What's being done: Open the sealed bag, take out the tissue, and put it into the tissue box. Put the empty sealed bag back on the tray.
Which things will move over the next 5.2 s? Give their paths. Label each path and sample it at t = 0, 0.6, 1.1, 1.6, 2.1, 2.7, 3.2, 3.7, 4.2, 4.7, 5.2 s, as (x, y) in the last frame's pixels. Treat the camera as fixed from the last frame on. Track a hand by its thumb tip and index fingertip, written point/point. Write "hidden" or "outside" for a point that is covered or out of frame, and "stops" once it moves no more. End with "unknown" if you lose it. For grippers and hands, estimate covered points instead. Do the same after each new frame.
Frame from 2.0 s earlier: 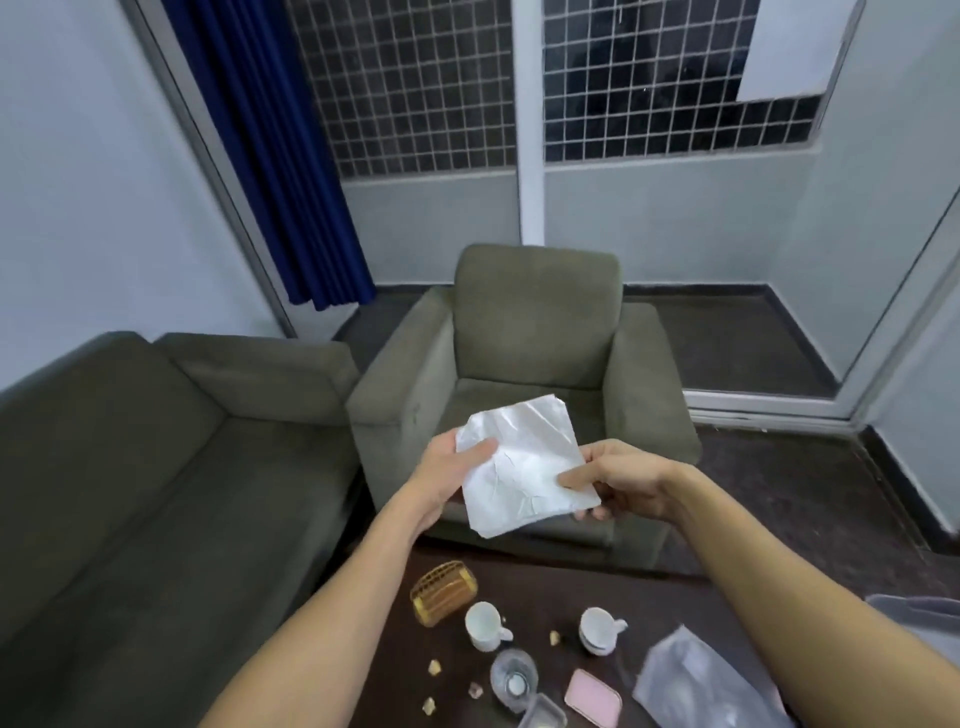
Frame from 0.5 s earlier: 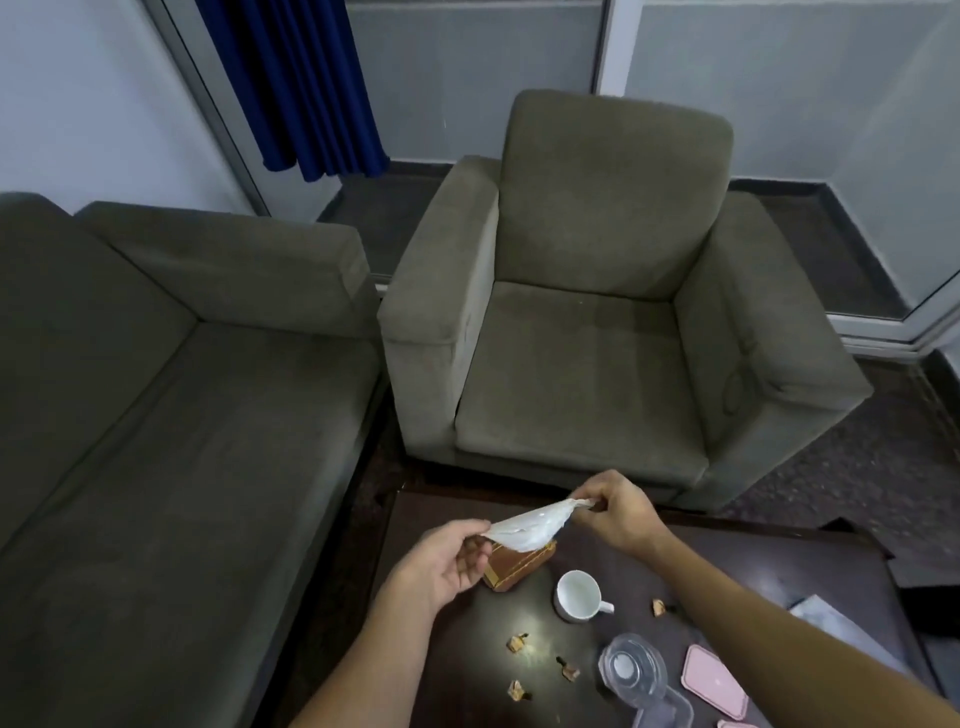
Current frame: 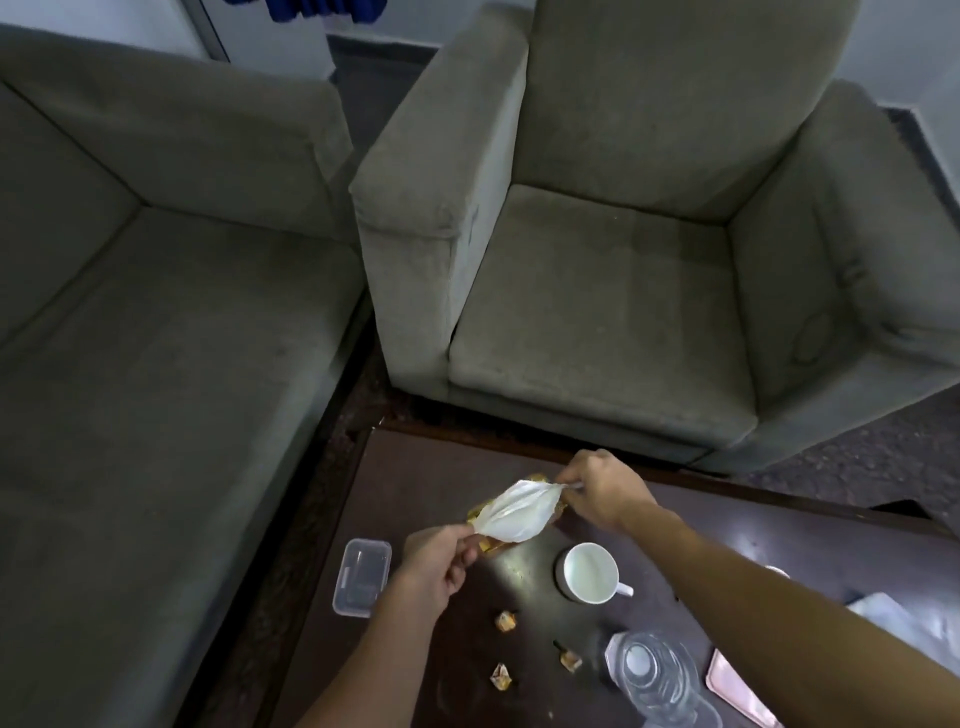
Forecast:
white tissue stack: (519, 510) (522, 514) (521, 523) (512, 513) (508, 500) (521, 495) (525, 492) (562, 495) stops
clear zip bag with blue seal: (900, 626) (900, 626) (900, 626) (900, 626) (900, 626) (900, 626) (900, 626) (900, 626) (900, 626) (882, 700) outside
left hand: (476, 538)/(479, 540) (477, 526)/(486, 539) (494, 563)/(486, 540) (493, 545)/(479, 522) (502, 500)/(483, 464) (498, 493)/(493, 470) (515, 507)/(494, 450) (585, 517)/(559, 476) (923, 645)/(920, 624) outside outside
right hand: (567, 492)/(553, 489) (563, 490)/(550, 486) (566, 496)/(549, 497) (559, 487)/(547, 480) (540, 482)/(560, 476) (546, 479)/(569, 475) (558, 491)/(573, 467) (641, 516)/(645, 504) outside outside outside

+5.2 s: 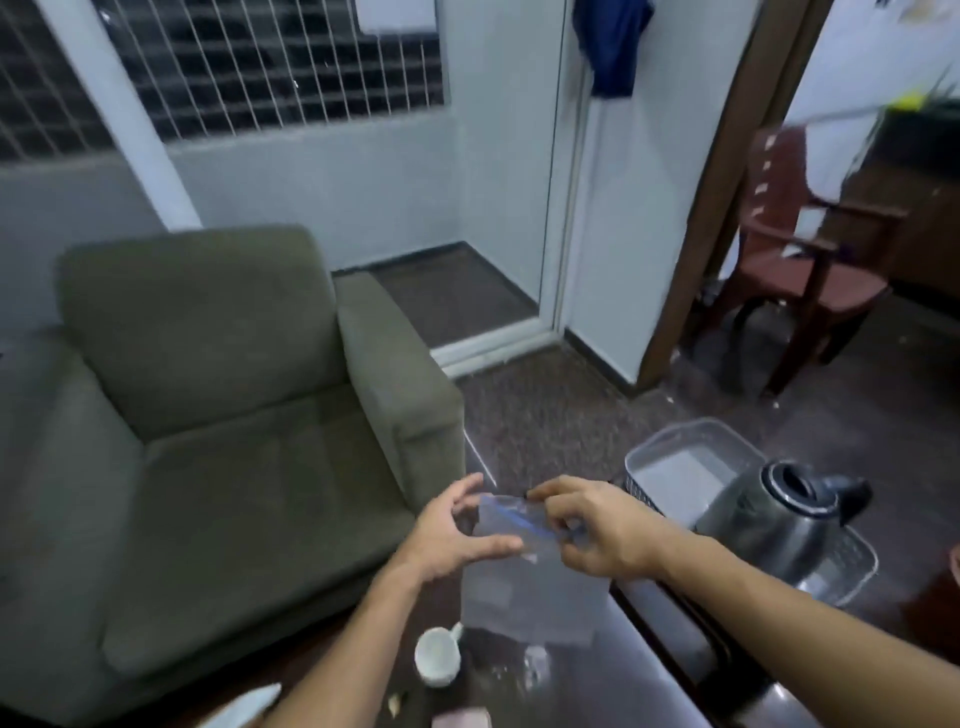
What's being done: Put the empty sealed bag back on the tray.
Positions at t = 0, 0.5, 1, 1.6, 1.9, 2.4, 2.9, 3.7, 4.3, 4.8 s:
clear zip bag with blue seal: (533, 578) (354, 399) (108, 354) (81, 320) (229, 245) (540, 297) (697, 400) (673, 436) (675, 427) hidden
left hand: (521, 552)/(488, 482) (247, 284)/(255, 277) outside outside outside (441, 247)/(446, 271) (659, 390)/(660, 413) (639, 432)/(644, 439) (652, 430)/(638, 429) unknown
right hand: (572, 545)/(573, 537) (237, 278)/(274, 240) outside (60, 37)/(107, 76) (245, 149)/(260, 176) (633, 249)/(616, 246) (751, 376)/(747, 385) (691, 455)/(704, 457) (677, 479)/(668, 477) unknown

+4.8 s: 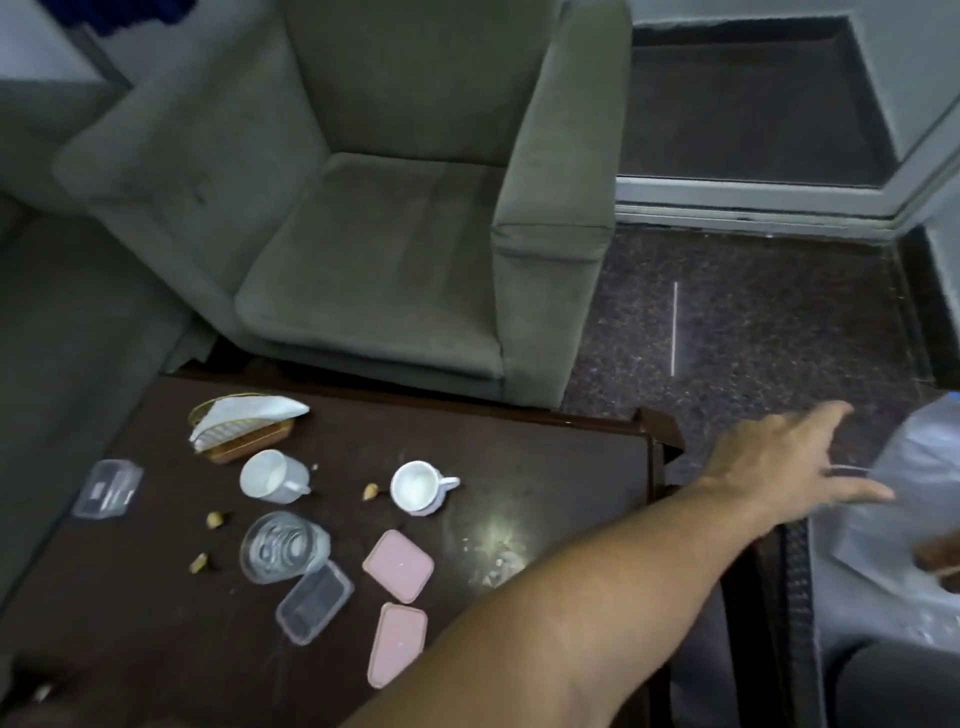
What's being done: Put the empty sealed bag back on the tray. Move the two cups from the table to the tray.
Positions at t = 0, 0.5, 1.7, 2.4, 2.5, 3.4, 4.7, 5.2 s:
white mug: (273, 476) (273, 476) (277, 476) (375, 458) (438, 469) (912, 557) outside outside
small white cup: (418, 488) (418, 488) (405, 485) (530, 454) (630, 447) outside outside outside

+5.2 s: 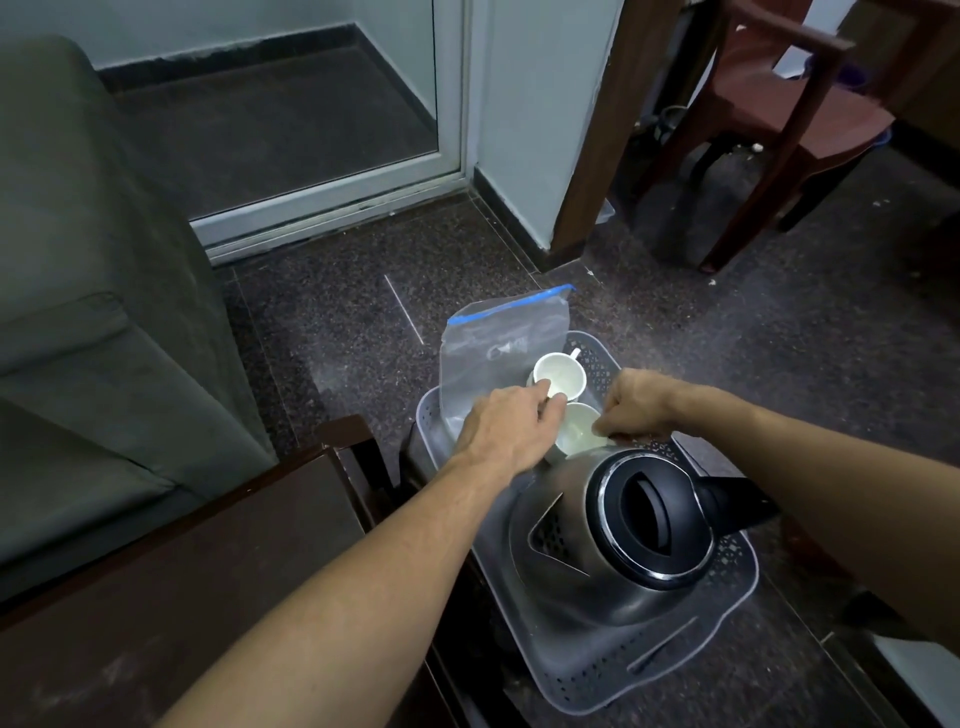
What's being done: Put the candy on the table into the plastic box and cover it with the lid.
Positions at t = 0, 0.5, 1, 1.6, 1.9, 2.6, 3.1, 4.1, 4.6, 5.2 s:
white mug: (579, 429) (527, 462) hidden hidden hidden hidden hidden hidden hidden hidden
left hand: (559, 393)/(549, 401) (342, 387)/(348, 378) outside outside outside outside outside outside outside outside
right hand: (611, 430)/(625, 447) (380, 338)/(405, 353) outside outside outside outside outside outside outside outside

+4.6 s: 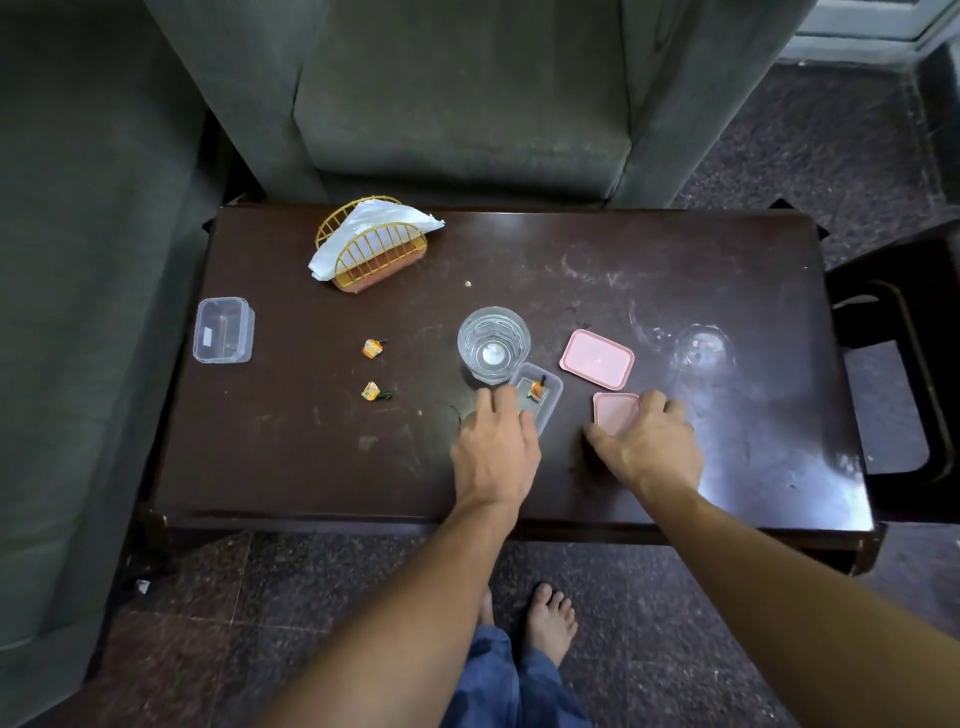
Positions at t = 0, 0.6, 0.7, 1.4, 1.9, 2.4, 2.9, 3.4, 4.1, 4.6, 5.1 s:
orange wrapped candy: (372, 348) (372, 348) (372, 348) (372, 348) (372, 348) (372, 348) (372, 348) (372, 348) (336, 346) (306, 344) (327, 384)
small clear plastic box: (535, 396) (533, 408) (537, 416) (558, 426) stops
small clear plastic box: (223, 330) (223, 330) (223, 330) (223, 330) (223, 330) (223, 330) (223, 330) (223, 330) (223, 325) (304, 375) (310, 381)
pink plastic lid: (615, 413) (585, 386) (579, 389) (565, 414) (565, 419) (563, 419) (559, 420) (545, 417) stops
left hand: (525, 413)/(512, 399) (503, 404)/(501, 411) (506, 413)/(504, 419) (528, 409)/(531, 441) (538, 396)/(537, 402) (539, 401)/(540, 410) (534, 392)/(523, 399) (375, 398)/(383, 398) (247, 350)/(238, 347) (322, 398)/(320, 399) (287, 406)/(280, 400)
right hand: (591, 427)/(644, 414) (558, 396)/(616, 366) (549, 400)/(608, 377) (544, 429)/(591, 433) (541, 444)/(588, 440) (536, 443)/(587, 442) (523, 447)/(587, 438) (466, 447)/(478, 459) (365, 347)/(374, 342) (287, 347)/(303, 339) (367, 391)/(379, 380)

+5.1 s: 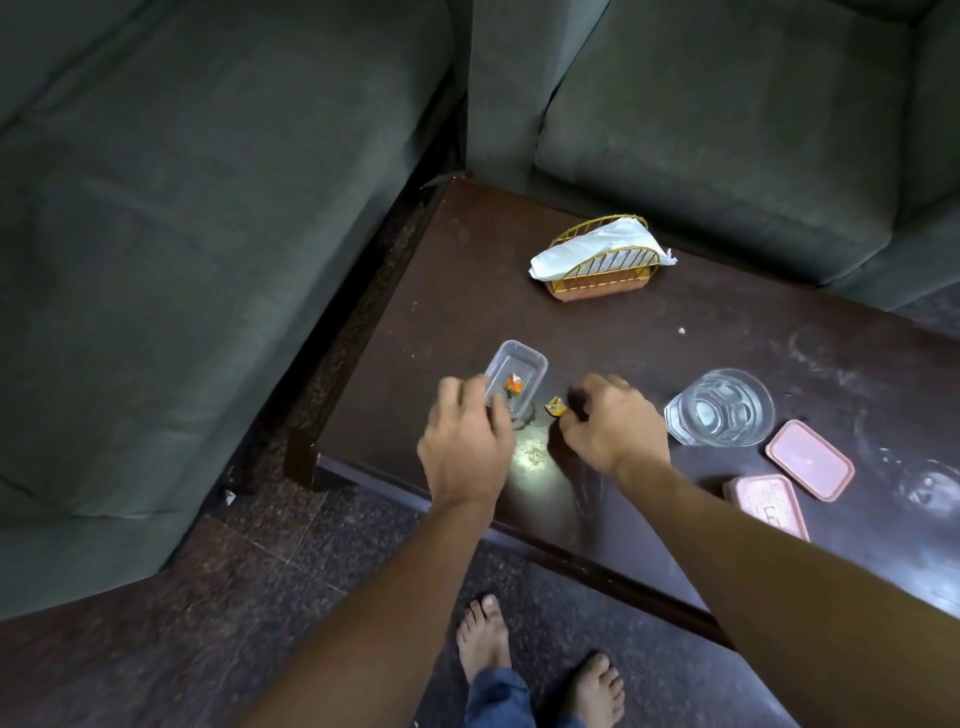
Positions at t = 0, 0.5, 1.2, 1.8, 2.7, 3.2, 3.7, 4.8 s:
orange wrapped candy: (555, 407) (557, 402) (527, 367) (543, 376) (543, 376) hidden hidden hidden
small clear plastic box: (514, 378) (519, 377) (513, 377) (548, 384) (612, 397) (613, 417) stops
pink plastic lid: (810, 459) (810, 459) (810, 459) (810, 459) (893, 363) (616, 398) (611, 403) (612, 409)
left hand: (494, 397)/(484, 388) (481, 380)/(484, 384) (485, 381)/(490, 387) (513, 387)/(516, 394) (583, 402)/(584, 407) (569, 421)/(565, 439) (600, 376)/(593, 362) (599, 382)/(596, 387)
right hand: (567, 408)/(577, 400) (574, 400)/(575, 403) (524, 370)/(528, 345) (881, 356)/(881, 331) (850, 363)/(928, 341) (597, 428)/(632, 431) (597, 428)/(637, 393) (599, 440)/(632, 404)

